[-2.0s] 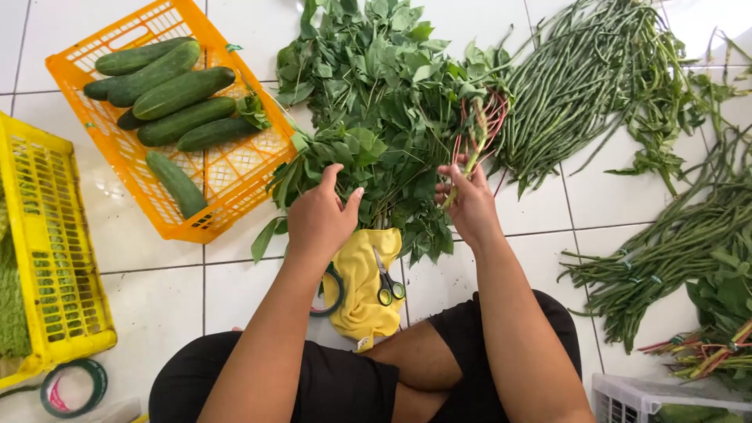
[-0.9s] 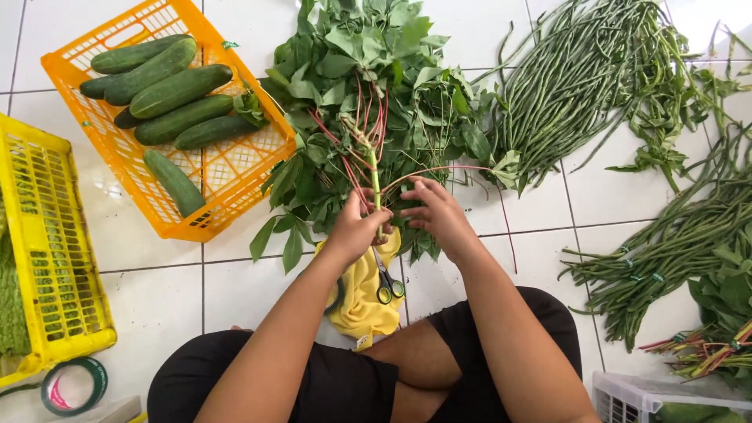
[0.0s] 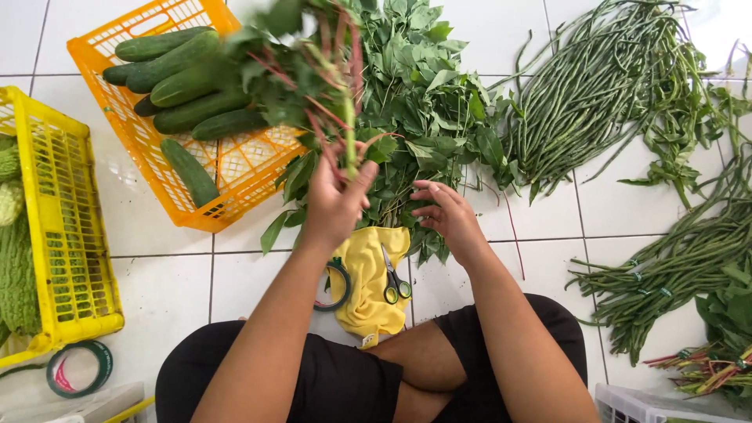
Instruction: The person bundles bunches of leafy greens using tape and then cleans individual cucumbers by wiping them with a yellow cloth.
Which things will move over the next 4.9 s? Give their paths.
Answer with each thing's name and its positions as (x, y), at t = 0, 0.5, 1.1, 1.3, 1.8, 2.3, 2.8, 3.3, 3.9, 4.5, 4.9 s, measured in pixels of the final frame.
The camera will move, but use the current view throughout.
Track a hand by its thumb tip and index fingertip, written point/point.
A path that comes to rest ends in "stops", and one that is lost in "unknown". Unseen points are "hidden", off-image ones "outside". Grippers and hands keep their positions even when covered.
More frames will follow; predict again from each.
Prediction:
bunch of red-stemmed leafy greens: (315, 76) (461, 119) (364, 90) (399, 98) (424, 117) (415, 119) (389, 36) (359, 40) (365, 55) stops
left hand: (370, 163)/(361, 152) (420, 219)/(420, 196) (415, 201)/(383, 170) (417, 213)/(385, 185) (417, 229)/(399, 202) (403, 213)/(389, 210) (381, 109)/(375, 130) (374, 114)/(328, 79) (361, 252)/(348, 237) (399, 249)/(388, 234) (406, 247)/(392, 232)
right hand: (434, 186)/(418, 183) (473, 174)/(468, 174) (503, 163)/(497, 161) (434, 184)/(434, 172) (417, 193)/(423, 188) (408, 198)/(426, 183) (425, 189)/(426, 184) (429, 188)/(423, 182) (428, 190)/(447, 187) (564, 159)/(562, 167) (562, 171)/(568, 175)

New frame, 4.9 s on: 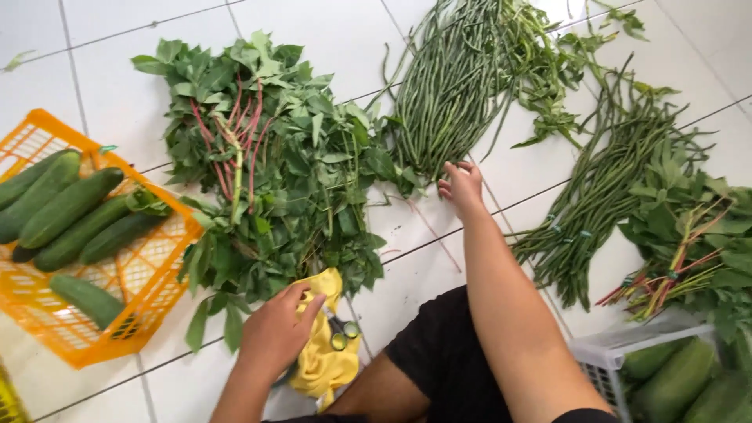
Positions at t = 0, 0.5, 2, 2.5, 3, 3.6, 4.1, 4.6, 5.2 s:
small bunch of long green beans: hidden hidden (381, 174) (342, 203) (367, 215) (382, 247) (307, 220) (301, 232) (301, 220)
left hand: (319, 303)/(306, 290) (317, 305)/(308, 297) (317, 292)/(295, 259) (307, 287)/(308, 280) (303, 284)/(308, 282) (317, 300)/(322, 312) (296, 283)/(306, 278) (322, 285)/(312, 271) (310, 294)/(321, 294)
right hand: (449, 165)/(459, 164) (442, 165)/(450, 169) (340, 231)/(344, 221) (310, 233)/(311, 226) (436, 145)/(412, 151) (479, 134)/(455, 132) (371, 172)/(353, 164) (304, 240)/(295, 212) (315, 262)/(282, 227)

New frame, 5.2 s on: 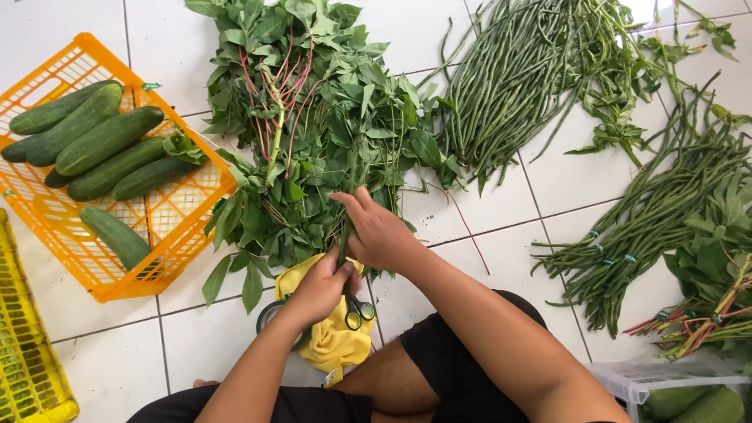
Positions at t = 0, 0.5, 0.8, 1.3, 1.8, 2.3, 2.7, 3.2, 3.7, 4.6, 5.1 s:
small bunch of long green beans: (354, 188) (361, 195) (363, 191) (353, 189) (338, 188) (407, 218) (416, 209) (356, 195) (391, 198) (362, 187) (366, 191)
left hand: (348, 264)/(359, 266) (340, 242)/(349, 257) (341, 243)/(347, 259) (342, 235)/(351, 247) (328, 230)/(337, 236) (382, 264)/(380, 289) (374, 258)/(373, 282) (346, 245)/(352, 229) (370, 265)/(380, 270) (358, 251)/(364, 256) (362, 252)/(367, 261)
right hand: (361, 233)/(336, 191) (477, 146)/(483, 146) (478, 152)/(479, 160) (380, 213)/(381, 216) (352, 227)/(351, 258) (432, 155)/(412, 167) (484, 143)/(450, 137) (404, 174)/(419, 194) (371, 186)/(366, 175) (462, 147)/(464, 142) (455, 149)/(456, 148)

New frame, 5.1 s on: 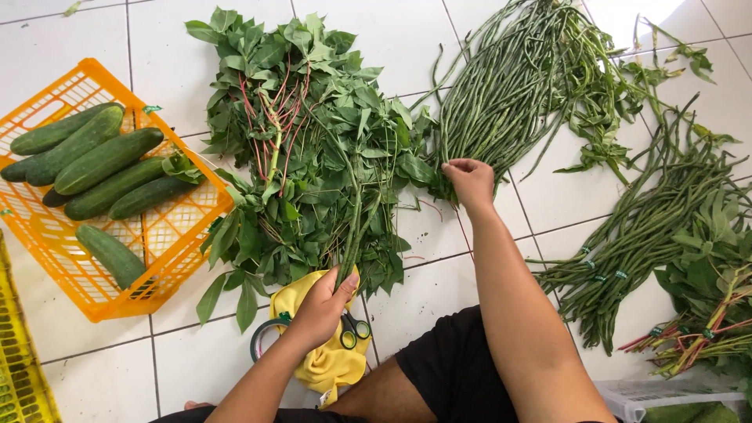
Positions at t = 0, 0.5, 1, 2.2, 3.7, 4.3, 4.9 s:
small bunch of long green beans: (357, 214) (338, 210) (337, 217) (354, 223) (338, 229) (336, 210) (342, 219)
roll of green tape: (277, 342) (277, 342) (277, 342) (277, 342) (329, 325) (337, 293) (338, 289)
left hand: (353, 277)/(358, 285) (331, 260)/(340, 277) (337, 259)/(332, 274) (312, 276)/(301, 259) (297, 256)/(296, 266) (315, 239)/(318, 255) (326, 267)/(324, 263)
right hand: (447, 169)/(448, 168) (385, 213)/(384, 209) (328, 335)/(337, 321) (351, 259)/(372, 225) (347, 319)/(340, 319) (343, 282)/(334, 277) (337, 277)/(330, 272)

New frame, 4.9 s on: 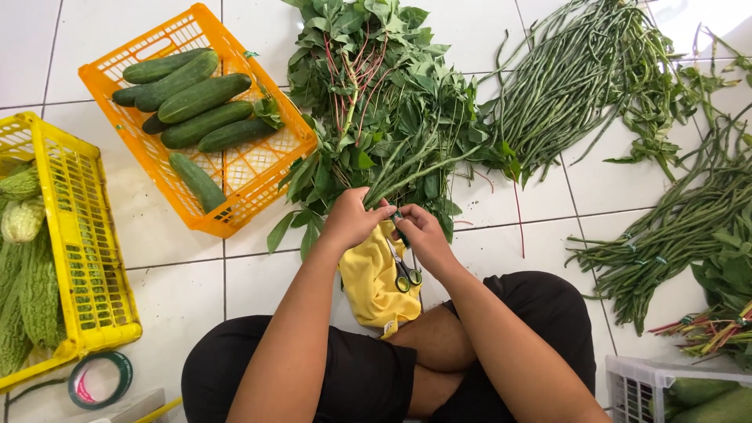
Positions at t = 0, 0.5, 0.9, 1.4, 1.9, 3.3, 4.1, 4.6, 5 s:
small bunch of long green beans: (407, 170) (407, 172) (409, 172) (409, 173) (406, 172) (417, 188) (425, 185) stops
left hand: (387, 212)/(384, 210) (384, 212)/(381, 211) (383, 213)/(374, 202) (385, 213)/(373, 194) (383, 201)/(370, 184) (374, 212)/(380, 213) (397, 221)/(394, 203) (395, 215)/(402, 212) (393, 213)/(402, 208)
right hand: (397, 222)/(389, 219) (394, 222)/(396, 213) (390, 220)/(384, 216) (388, 222)/(385, 217) (402, 210)/(392, 212) (399, 210)/(391, 219) (399, 206)/(398, 216) stops

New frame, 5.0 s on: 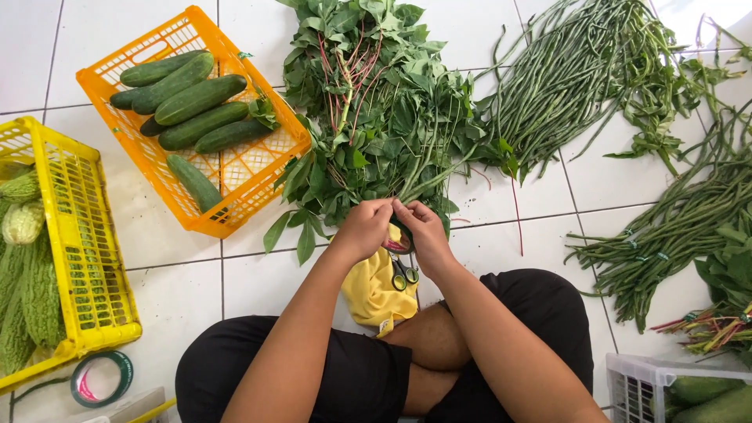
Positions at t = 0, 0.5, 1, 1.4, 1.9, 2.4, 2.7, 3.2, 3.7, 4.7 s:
small bunch of long green beans: (421, 180) (410, 172) (420, 176) (421, 174) (423, 176) (416, 176) (429, 176) (429, 183) (431, 200) (394, 154)
roll of green tape: (398, 236) (394, 212) (386, 209) (386, 205) (378, 195) (375, 187) (405, 200) (425, 190) (432, 208) (394, 224)
left hand: (390, 211)/(400, 206) (379, 190)/(390, 188) (385, 195)/(402, 193) (389, 192)/(388, 198) (388, 191)/(378, 203) (402, 213)/(384, 210) (414, 238)/(401, 229) (410, 223)/(396, 219) (406, 224)/(401, 227) (379, 185)/(370, 185)
right hand: (396, 200)/(400, 216) (394, 208)/(393, 193) (394, 213)/(391, 208) (394, 208)/(392, 205) (395, 207)/(393, 205) (412, 200)/(407, 203) (409, 202)/(414, 186) (438, 190)/(442, 170) (448, 214)/(438, 194) (411, 241)/(410, 245)

